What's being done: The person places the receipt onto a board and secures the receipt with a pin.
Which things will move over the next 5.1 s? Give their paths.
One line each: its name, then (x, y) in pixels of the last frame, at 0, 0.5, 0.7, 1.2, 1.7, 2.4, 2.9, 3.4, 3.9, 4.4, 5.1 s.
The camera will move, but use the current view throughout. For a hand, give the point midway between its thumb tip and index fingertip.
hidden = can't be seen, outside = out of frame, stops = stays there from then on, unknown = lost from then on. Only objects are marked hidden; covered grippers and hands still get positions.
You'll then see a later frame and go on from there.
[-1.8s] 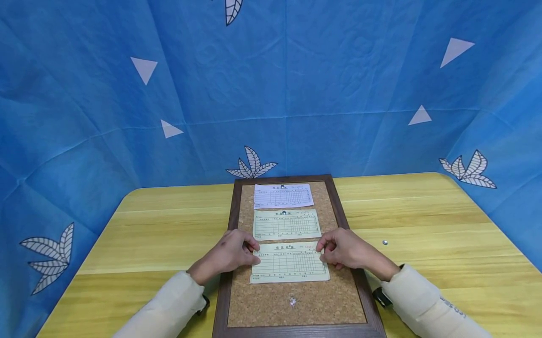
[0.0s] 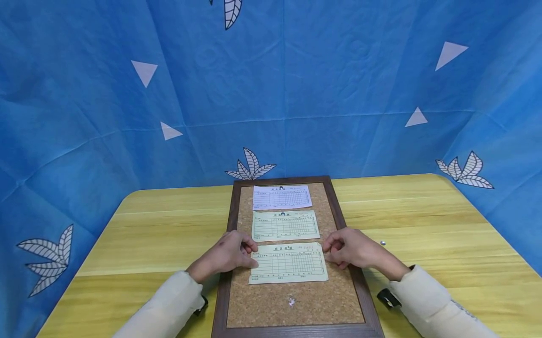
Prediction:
right hand: (326, 255) (330, 251) (332, 249) (336, 247) (342, 244) (354, 238) (360, 236) (367, 233) (374, 233) (381, 236) (383, 242)

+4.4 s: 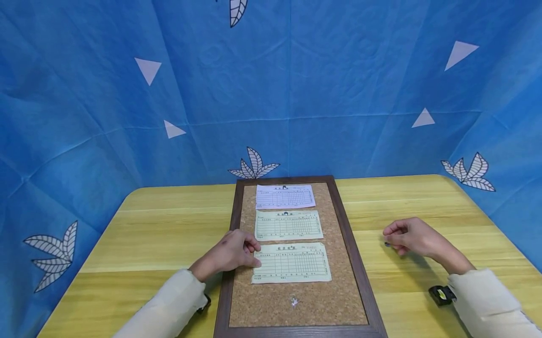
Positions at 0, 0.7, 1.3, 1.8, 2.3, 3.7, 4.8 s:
small silver thumbtack: (386, 243) (386, 243) (384, 243) (383, 243) (382, 243) (367, 239) (348, 236)
right hand: (384, 237) (387, 243) (386, 243) (385, 243) (383, 243) (367, 238) (348, 235)

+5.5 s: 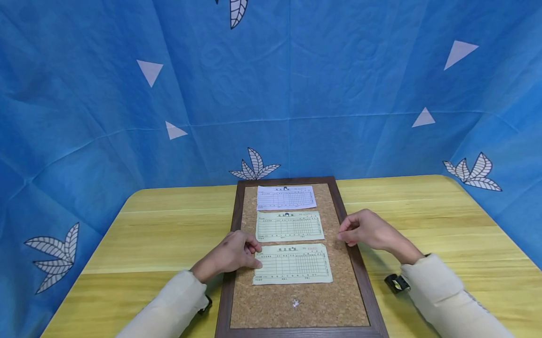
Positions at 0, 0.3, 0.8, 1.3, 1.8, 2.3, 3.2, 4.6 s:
small silver thumbtack: (339, 237) (332, 237) (326, 236) (323, 235) (316, 236) (310, 238) (299, 244) (292, 248)
right hand: (339, 236) (333, 236) (326, 236) (321, 236) (317, 236) (310, 237) (300, 241) (293, 246)

